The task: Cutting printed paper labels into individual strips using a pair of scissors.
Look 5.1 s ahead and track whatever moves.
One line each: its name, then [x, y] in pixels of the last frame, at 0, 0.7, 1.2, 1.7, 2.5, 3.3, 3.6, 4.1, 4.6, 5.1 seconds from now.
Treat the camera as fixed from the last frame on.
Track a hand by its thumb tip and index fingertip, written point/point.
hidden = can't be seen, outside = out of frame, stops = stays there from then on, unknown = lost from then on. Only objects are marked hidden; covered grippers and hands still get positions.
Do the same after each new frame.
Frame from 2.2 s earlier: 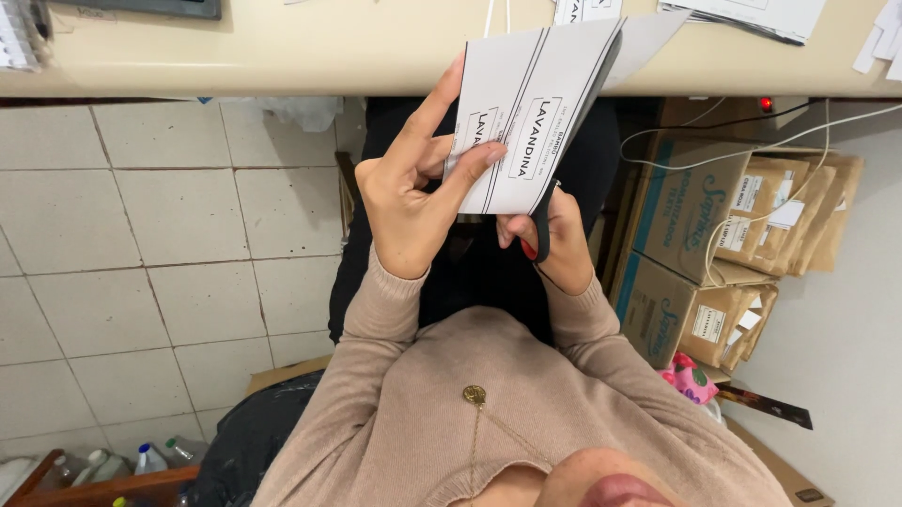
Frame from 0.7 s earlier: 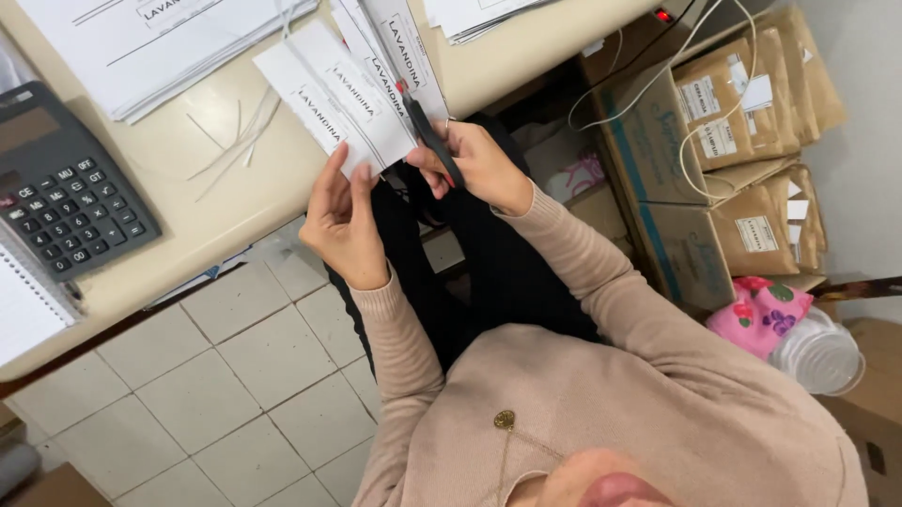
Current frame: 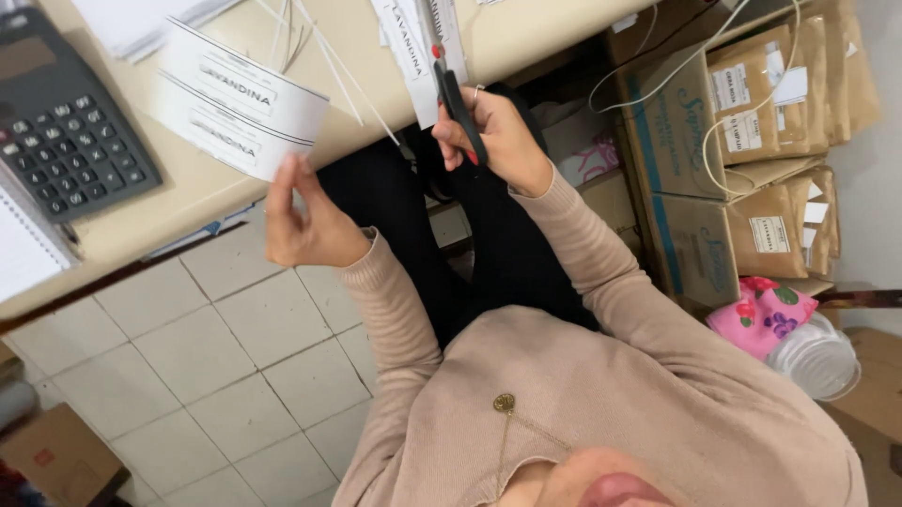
black and red scissors: [440, 59] [456, 128] [502, 77] [485, 51] [434, 167] [443, 160] [445, 158] [441, 163] [458, 166] [465, 164]
paper sheet with two Lavandina labels: [237, 106] [248, 118] [262, 112] [253, 115] [349, 120] [354, 122] [355, 123] [356, 123] [381, 111] [390, 111]
single Lavandina label strip: [447, 31] [447, 31] [447, 31] [459, 58] [471, 85] stops
left hand: [301, 158]/[283, 159] [268, 151]/[235, 139] [276, 145]/[222, 137] [284, 158]/[238, 151] [342, 153]/[302, 137] [348, 155]/[305, 137] [348, 156]/[304, 137] [350, 158]/[304, 136] [375, 163]/[326, 130] [387, 165]/[341, 129]
right hand: [437, 126]/[443, 126] [457, 198]/[444, 179] [461, 139]/[473, 89] [460, 126]/[466, 91] [447, 237]/[434, 206] [444, 223]/[451, 208] [445, 218]/[453, 209] [443, 226]/[449, 213] [447, 217]/[451, 198] [449, 205]/[454, 195]

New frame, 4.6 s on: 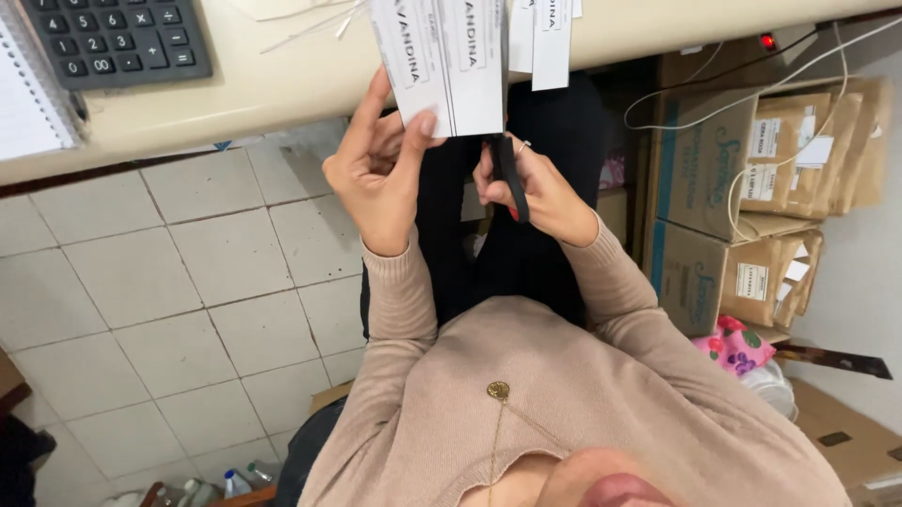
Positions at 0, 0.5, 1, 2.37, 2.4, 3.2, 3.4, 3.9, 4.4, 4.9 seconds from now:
black and red scissors: [505, 138] [512, 138] [504, 157] [484, 174] stops
paper sheet with two Lavandina labels: [444, 56] [455, 58] [430, 68] [426, 129] [426, 129] [422, 125] stops
left hand: [423, 113]/[379, 64] [435, 119]/[396, 67] [426, 127]/[397, 94] [419, 120]/[393, 103] stops
right hand: [482, 190]/[487, 171] [487, 177]/[490, 169] [485, 201]/[496, 194] [478, 232]/[466, 199] [478, 231]/[465, 196] [476, 230]/[471, 207] [477, 229]/[471, 207] [478, 231]/[460, 200] [478, 231]/[469, 208] [477, 230]/[469, 208]

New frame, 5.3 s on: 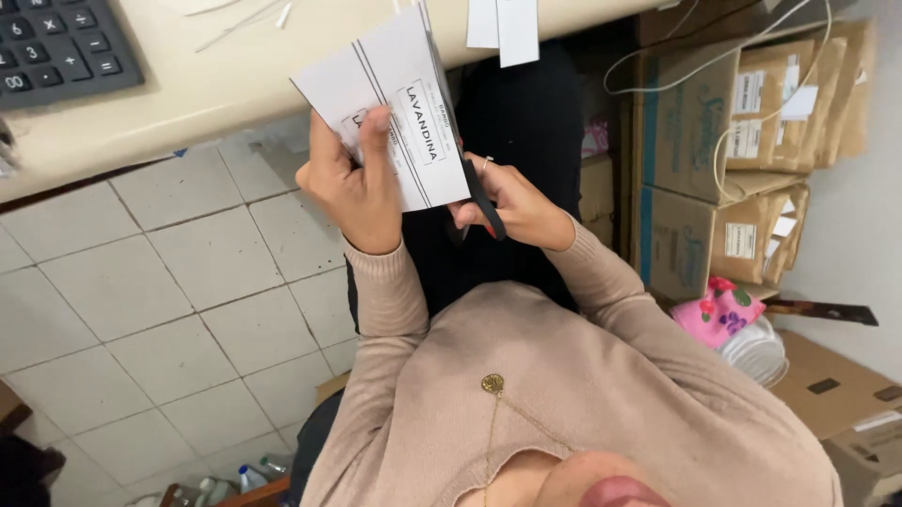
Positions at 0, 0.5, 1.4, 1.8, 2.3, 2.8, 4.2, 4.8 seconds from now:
black and red scissors: [462, 152] [460, 152] [459, 148] [460, 149] [471, 155] [473, 151] [451, 82] outside
paper sheet with two Lavandina labels: [390, 113] [386, 111] [384, 109] [386, 110] [399, 116] [398, 117] [376, 62] [297, 12]
left hand: [374, 104]/[351, 90] [376, 101]/[351, 84] [372, 99]/[350, 83] [373, 99]/[348, 81] [382, 107]/[358, 92] [385, 107]/[364, 91] [363, 57]/[350, 52] [298, 47]/[291, 34]
right hand: [459, 219]/[443, 183] [461, 220]/[440, 181] [459, 218]/[439, 179] [460, 218]/[438, 180] [463, 219]/[442, 182] [458, 211]/[447, 181] [438, 141]/[435, 136] [420, 76]/[435, 89]

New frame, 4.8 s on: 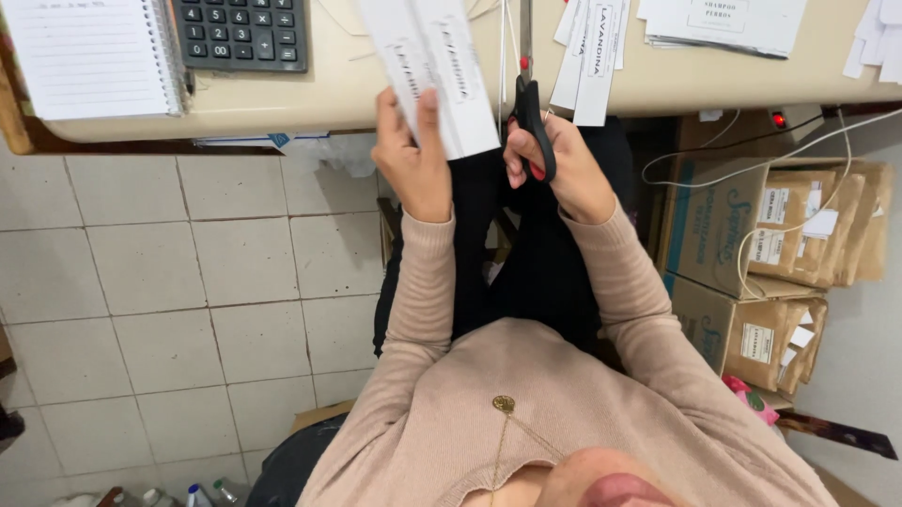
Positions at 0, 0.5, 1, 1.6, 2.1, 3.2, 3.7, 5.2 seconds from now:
black and red scissors: [526, 70] [593, 117] [548, 75] [545, 71] [591, 123] [506, 213] stops
paper sheet with two Lavandina labels: [434, 70] [393, 87] [393, 88] [391, 88] [403, 83] [491, 140] stops
thin white paper offcut: [512, 49] [512, 49] [520, 90] [524, 97] [518, 36] hidden hidden hidden
left hand: [429, 93]/[421, 84] [394, 105]/[395, 91] [395, 103]/[397, 90] [398, 112]/[399, 98] [413, 122]/[424, 129] [474, 134]/[465, 123] stops
right hand: [511, 134]/[514, 148] [554, 179]/[541, 140] [520, 84]/[524, 60] [515, 67]/[520, 50] [556, 185]/[556, 159] [502, 268]/[496, 243] stops

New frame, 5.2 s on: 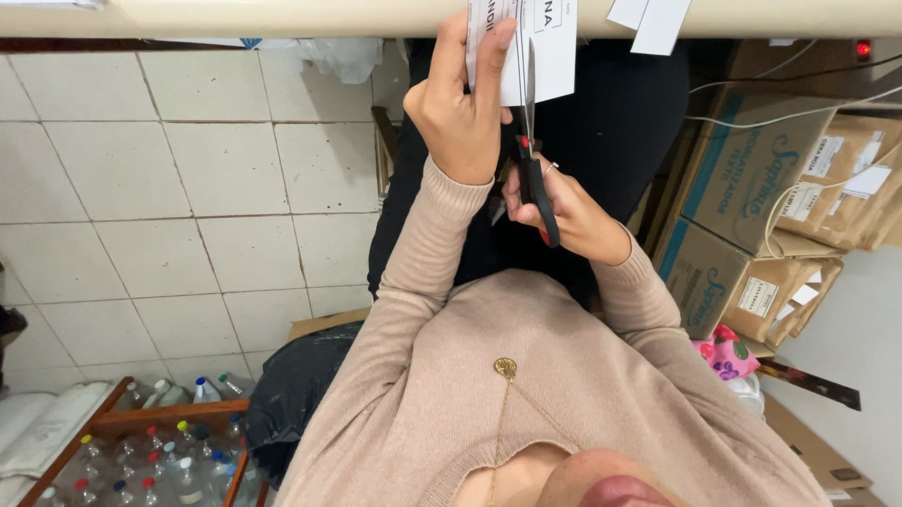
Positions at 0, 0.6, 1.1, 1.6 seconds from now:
black and red scissors: [527, 145] [526, 144] [524, 146] [508, 175]
paper sheet with two Lavandina labels: [521, 46] [517, 46] [516, 43] [472, 16]
left hand: [501, 35]/[492, 11] [500, 35]/[490, 12] [498, 36]/[486, 11] [424, 45]/[421, 25]
right hand: [516, 215]/[510, 188] [510, 206]/[518, 198] [506, 209]/[518, 205] [505, 222]/[523, 214]

